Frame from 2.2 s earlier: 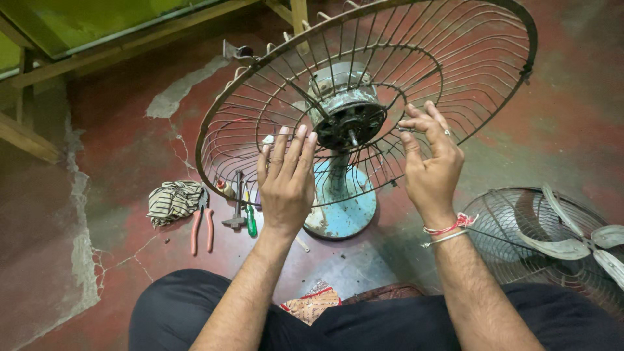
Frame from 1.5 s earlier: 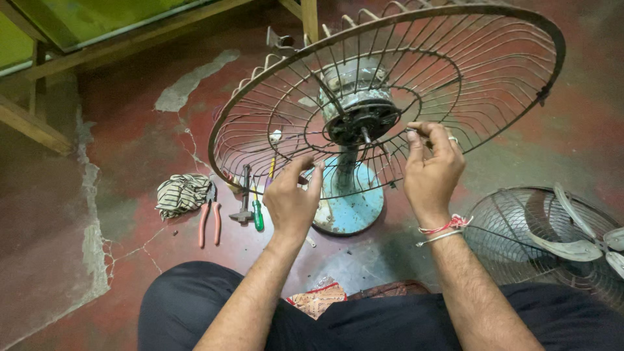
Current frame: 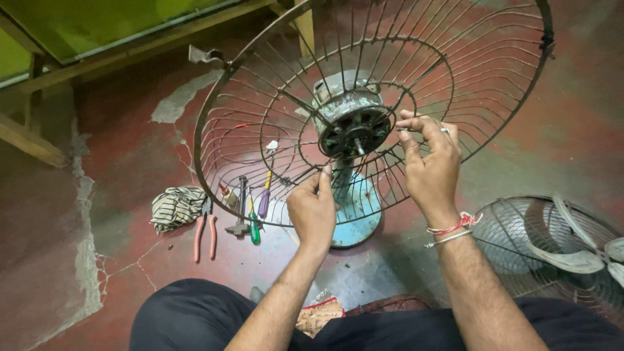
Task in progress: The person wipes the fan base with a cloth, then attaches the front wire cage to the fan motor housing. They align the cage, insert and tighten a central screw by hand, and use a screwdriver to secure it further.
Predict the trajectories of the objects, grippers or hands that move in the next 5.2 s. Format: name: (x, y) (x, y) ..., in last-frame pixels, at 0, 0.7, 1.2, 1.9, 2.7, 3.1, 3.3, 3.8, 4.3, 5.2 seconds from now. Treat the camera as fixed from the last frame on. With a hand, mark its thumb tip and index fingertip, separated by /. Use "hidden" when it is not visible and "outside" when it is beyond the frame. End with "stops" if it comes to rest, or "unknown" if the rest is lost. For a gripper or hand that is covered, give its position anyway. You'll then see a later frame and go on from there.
left hand: (326, 169)/(330, 177) (317, 168)/(319, 185) (310, 169)/(313, 171) (303, 171)/(304, 171) (346, 112)/(346, 72) (340, 113)/(352, 70) (336, 107)/(368, 89) (345, 155)/(367, 99) (325, 149)/(354, 91) (328, 165)/(310, 137)
right hand: (401, 132)/(401, 126) (399, 133)/(400, 126) (400, 135)/(400, 129) (398, 136)/(401, 131) (408, 122)/(409, 117) (406, 123)/(407, 118) stops

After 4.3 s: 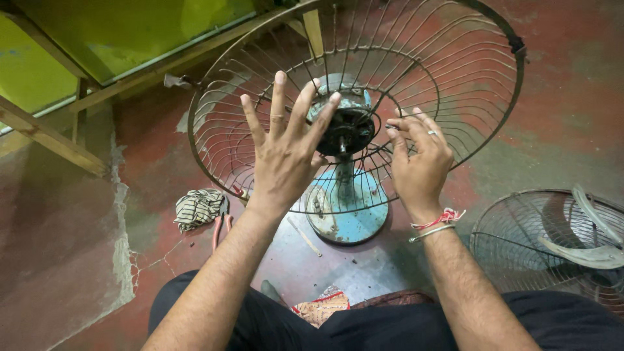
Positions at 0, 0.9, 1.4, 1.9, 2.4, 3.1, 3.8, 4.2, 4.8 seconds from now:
small metal screw: (389, 127) (391, 127) (390, 125) (382, 129) (379, 130) (360, 130) (348, 132) (344, 131) hidden
left hand: (318, 154)/(337, 101) (320, 169)/(300, 144) (328, 167)/(310, 150) (328, 159)/(297, 127) (325, 155)/(292, 129) stops
right hand: (392, 131)/(392, 123) (392, 131)/(393, 124) (390, 128)/(391, 122) (384, 131)/(384, 124) (380, 135)/(383, 127) (362, 133)/(362, 126) (349, 136)/(354, 133) (342, 133)/(352, 136) (344, 124)/(358, 142)

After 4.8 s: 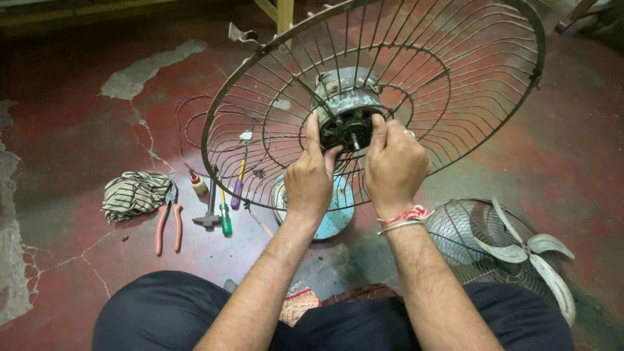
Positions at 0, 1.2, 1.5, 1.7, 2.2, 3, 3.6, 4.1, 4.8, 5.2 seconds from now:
rear wire fan cage on motor head: (371, 99) (370, 100) (371, 98) (369, 100) (371, 99) (363, 107) (344, 141) (344, 141) (344, 141) (382, 95)
small metal screw: hidden hidden hidden hidden hidden hidden hidden hidden (327, 211) (342, 157)
left hand: (340, 149)/(309, 112) (339, 147)/(310, 111) (339, 148)/(310, 111) (339, 150)/(309, 113) (340, 149)/(310, 113) (336, 155)/(311, 119) (346, 226)/(336, 217) (321, 233)/(315, 223) (321, 193)/(316, 187) (324, 150)/(312, 132)
right hand: (377, 115)/(385, 136) (372, 120)/(383, 135) (380, 115)/(382, 129) (376, 119)/(382, 133) (372, 122)/(382, 140) (376, 150)/(389, 158) (329, 254)/(328, 248) (325, 245)/(325, 245) (329, 214)/(331, 207) (343, 161)/(346, 155)

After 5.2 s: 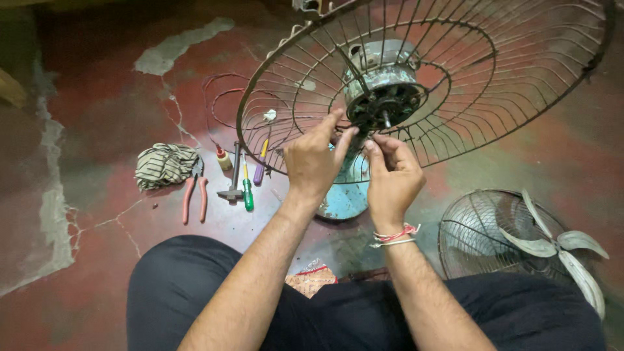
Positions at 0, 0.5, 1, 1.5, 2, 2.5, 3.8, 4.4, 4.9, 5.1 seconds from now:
rear wire fan cage on motor head: (414, 76) (405, 77) (408, 77) (409, 76) (409, 74) (410, 75) (409, 76) (409, 76) (404, 77) (395, 90)
small metal screw: (370, 138) (361, 126) (359, 123) (355, 126) hidden hidden hidden hidden hidden hidden
left hand: (352, 130)/(341, 111) (346, 126)/(340, 125) (342, 129)/(339, 125) (342, 129)/(339, 126) (342, 128)/(339, 125) (343, 128)/(339, 127) (343, 128)/(341, 125) (343, 128)/(341, 124) (341, 130)/(340, 123) (343, 146)/(334, 152)
right hand: (371, 142)/(374, 137) (362, 132)/(368, 128) (360, 129)/(365, 129) (354, 129)/(361, 127) (357, 123)/(362, 128) (358, 121)/(361, 137) (357, 119)/(361, 137) (353, 123)/(359, 136) (360, 126)/(356, 137) (349, 147)/(349, 159)

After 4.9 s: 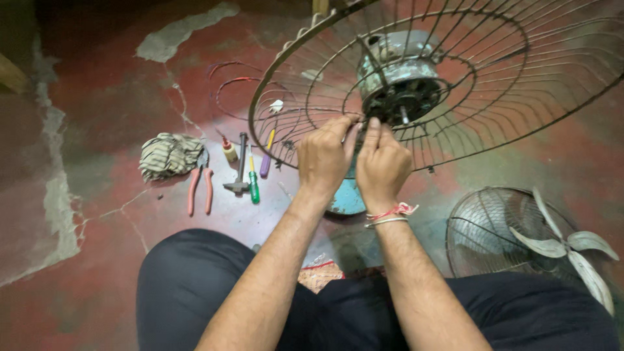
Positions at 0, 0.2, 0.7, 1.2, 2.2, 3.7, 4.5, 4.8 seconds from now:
rear wire fan cage on motor head: (429, 70) (419, 84) (419, 84) (419, 84) (419, 84) (463, 77) (442, 60) (442, 62)
green-handled screwdriver: (253, 184) (253, 184) (253, 184) (258, 162) (263, 180) (559, 175) (518, 95) (524, 90)
left hand: (357, 124)/(355, 117) (357, 140)/(346, 146) (293, 191)/(291, 189) (255, 174)/(249, 172) (265, 198)/(265, 201) (415, 90)/(393, 76) (402, 63)/(384, 73) (395, 63)/(379, 76)
right hand: (376, 120)/(370, 131) (363, 142)/(361, 154) (339, 205)/(344, 201) (319, 212)/(316, 191) (329, 221)/(330, 205) (459, 163)/(462, 179) (444, 93)/(453, 83) (444, 89)/(449, 82)

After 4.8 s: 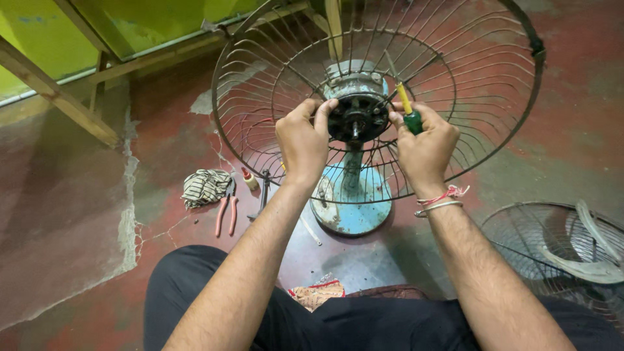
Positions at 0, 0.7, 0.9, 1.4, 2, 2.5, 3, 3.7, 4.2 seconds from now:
rear wire fan cage on motor head: (373, 93) (381, 92) (379, 92) (378, 91) (377, 90) (377, 92) (378, 95) (379, 92) (390, 93)
green-handled screwdriver: (409, 113) (412, 119) (412, 117) (412, 117) (412, 119) (403, 129) (399, 133) (411, 126) (419, 122)
left hand: (331, 100)/(324, 112) (325, 121)/(327, 98) (326, 115)/(324, 104) (322, 109)/(322, 105) (323, 108)/(320, 102) (320, 106)/(319, 104) (318, 106)/(314, 119) (329, 116)/(325, 134) (341, 123)/(339, 134)

